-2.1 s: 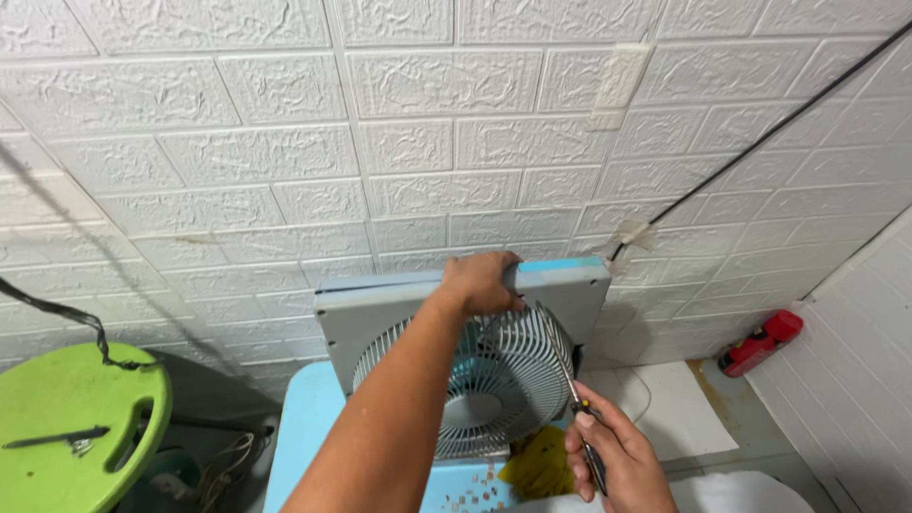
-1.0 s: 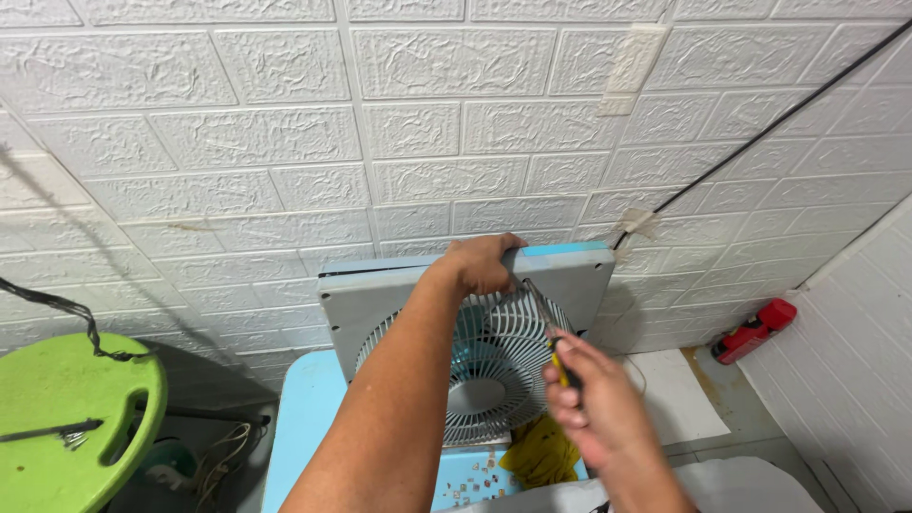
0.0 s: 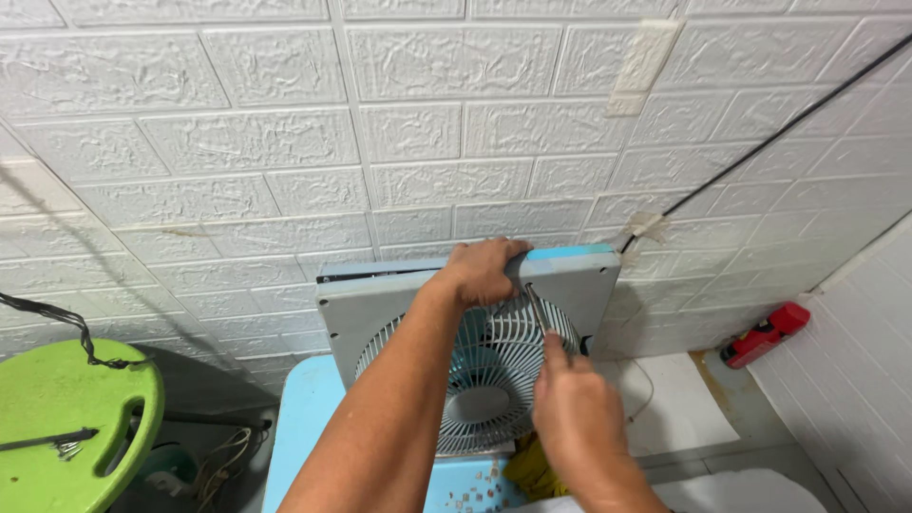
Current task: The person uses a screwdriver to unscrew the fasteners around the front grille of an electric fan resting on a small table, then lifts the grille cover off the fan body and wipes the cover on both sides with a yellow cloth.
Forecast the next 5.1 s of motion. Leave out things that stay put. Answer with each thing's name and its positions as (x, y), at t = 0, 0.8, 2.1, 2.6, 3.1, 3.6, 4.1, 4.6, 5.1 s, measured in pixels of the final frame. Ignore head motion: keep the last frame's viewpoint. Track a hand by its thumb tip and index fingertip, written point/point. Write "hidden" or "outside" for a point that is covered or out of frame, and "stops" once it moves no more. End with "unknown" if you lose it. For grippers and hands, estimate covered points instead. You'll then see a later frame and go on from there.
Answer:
yellow and black screwdriver: (550, 336) (560, 365) (563, 348) (546, 344) (554, 353) (557, 353) (545, 348) (549, 357) (556, 350)
left hand: (510, 293)/(529, 247) (529, 292)/(547, 249) (526, 303)/(547, 286) (513, 287)/(534, 258) (520, 300)/(544, 300) (525, 306)/(542, 303) (520, 303)/(538, 298) (512, 296)/(533, 273) (503, 285)/(513, 245)
right hand: (546, 379)/(553, 338) (575, 359)/(548, 341) (583, 346)/(554, 330) (555, 362)/(557, 347) (553, 366)/(556, 358) (580, 364)/(555, 348) (541, 365)/(543, 347) (555, 346)/(545, 332) (549, 370)/(555, 337)

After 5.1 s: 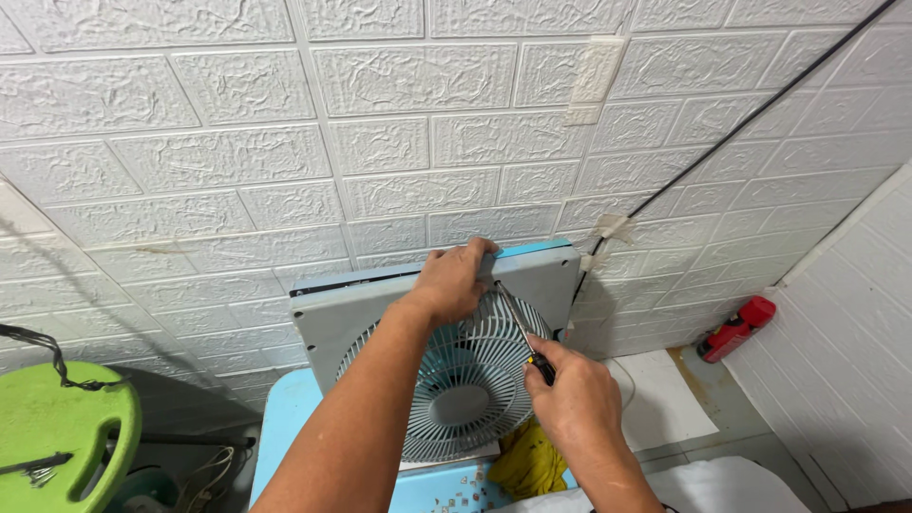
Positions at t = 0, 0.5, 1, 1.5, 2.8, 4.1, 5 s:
grey and blue box fan: (445, 359) (444, 359) (434, 351) (426, 336) stops
yellow and black screwdriver: (532, 351) (528, 347) (510, 334) (500, 305) (484, 267) (507, 325) (498, 314)
left hand: (480, 290)/(488, 251) (479, 291)/(448, 258) (468, 278)/(418, 267) (454, 260)/(410, 247) (466, 325)/(463, 249) (432, 236)/(411, 230) (457, 329)/(431, 228)
right hand: (525, 370)/(531, 338) (524, 359)/(530, 346) (511, 340)/(503, 339) (510, 302)/(499, 293) (482, 300)/(482, 286) (501, 350)/(504, 331) (506, 315)/(494, 301)

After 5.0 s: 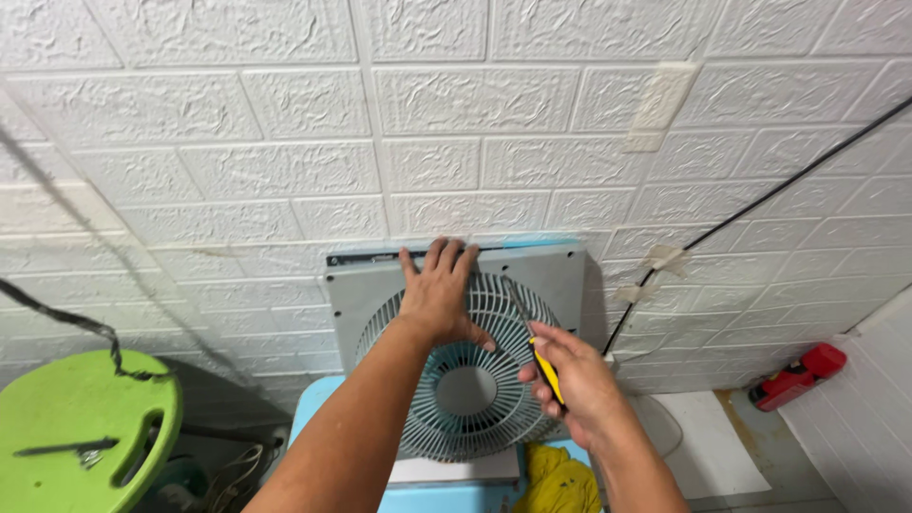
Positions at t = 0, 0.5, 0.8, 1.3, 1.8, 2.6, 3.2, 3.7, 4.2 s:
yellow and black screwdriver: (534, 341) (528, 324) (528, 315) (532, 313) (519, 289) (529, 312) stops
left hand: (491, 352)/(471, 246) (486, 348)/(471, 244) (486, 346)/(473, 245) (490, 348)/(473, 244) (489, 342)/(473, 246) (526, 282)/(524, 294) (527, 285)/(528, 291) stops
right hand: (543, 343)/(531, 327) (536, 321)/(524, 309) (540, 313)/(526, 303) (543, 307)/(532, 304) (504, 323)/(516, 315) (544, 313)/(525, 306) (532, 313)/(523, 318) (537, 308)/(537, 312) (532, 317)/(527, 320)

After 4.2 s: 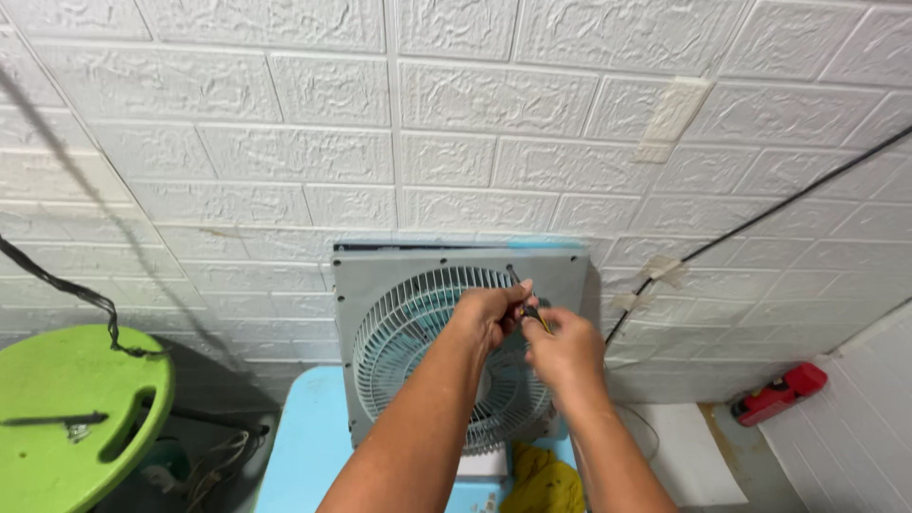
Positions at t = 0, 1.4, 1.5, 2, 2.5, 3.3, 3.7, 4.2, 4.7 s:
right hand: (531, 317)/(525, 320) (541, 326)/(529, 335) (544, 329)/(532, 338) (550, 326)/(530, 334) (527, 314)/(524, 324) (546, 320)/(522, 326) (528, 318)/(524, 323) (530, 323)/(523, 332) (547, 322)/(532, 330)

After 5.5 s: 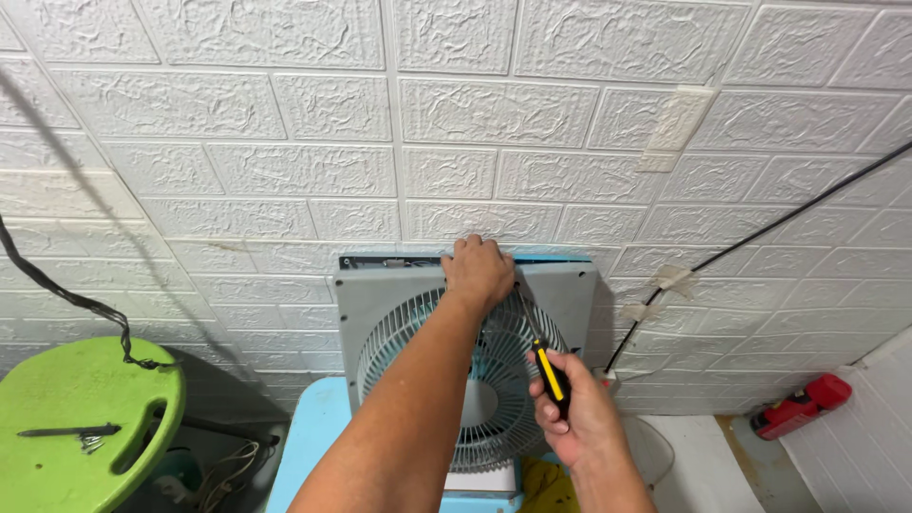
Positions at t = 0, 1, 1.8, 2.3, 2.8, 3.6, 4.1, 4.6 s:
yellow and black screwdriver: (542, 351) (539, 377) (546, 385) (545, 394) (545, 383) (542, 370) stops
left hand: (508, 257)/(493, 255) (530, 276)/(506, 279) (532, 279)/(502, 286) (533, 282)/(501, 287) (534, 281)/(511, 286) (536, 280)/(506, 293) (537, 281)/(508, 291) (536, 282)/(512, 288)
right hand: (558, 357)/(536, 361) (557, 388)/(528, 385) (568, 401)/(538, 398) (566, 410)/(536, 405) (566, 397)/(540, 400) (565, 382)/(534, 382) (564, 372)/(547, 375) (571, 387)/(548, 388)

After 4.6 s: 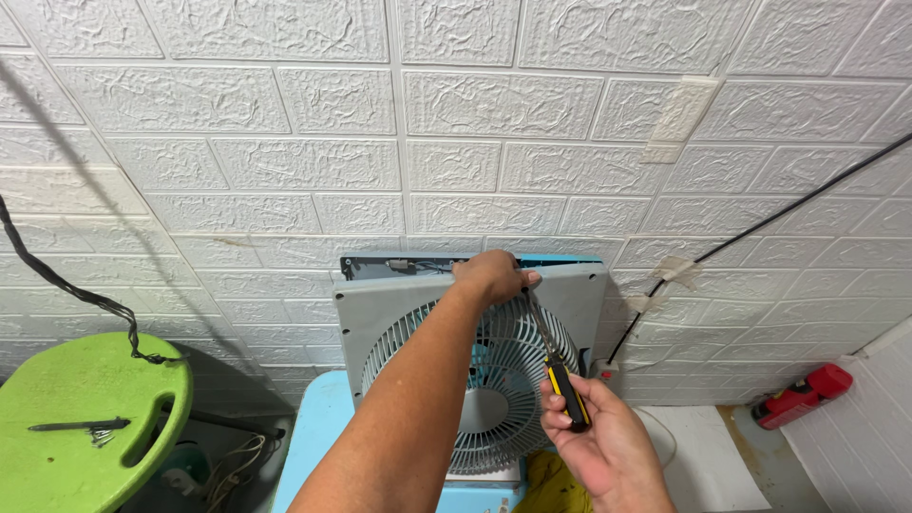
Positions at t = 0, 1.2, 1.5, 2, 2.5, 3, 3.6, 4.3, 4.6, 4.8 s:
grey and blue box fan: (472, 370) (470, 371) (470, 370) (473, 363) (477, 353) (477, 353) (477, 353) (475, 362) (465, 361) (463, 362)
yellow and black screwdriver: (553, 362) (556, 369) (555, 374) (560, 371) (527, 361) (357, 419) (286, 494) (576, 412) (637, 426) (620, 403)
small metal screw: hidden hidden hidden (525, 290) (470, 263) hidden hidden hidden hidden hidden
left hand: (539, 275)/(515, 281) (537, 274)/(513, 275) (533, 273)/(514, 275) (508, 267)/(508, 259) (458, 253)/(469, 259) (226, 357)/(216, 351) (142, 426)/(115, 420) (517, 269)/(507, 254) (514, 268)/(487, 255) (511, 263)/(488, 262)
right hand: (575, 379)/(552, 379) (571, 389)/(559, 383) (571, 397)/(559, 385) (578, 395)/(567, 382) (549, 387)/(537, 370) (381, 434)/(371, 423) (302, 506)/(297, 499) (560, 399)/(558, 415) (618, 411)/(607, 409) (600, 397)/(591, 386)

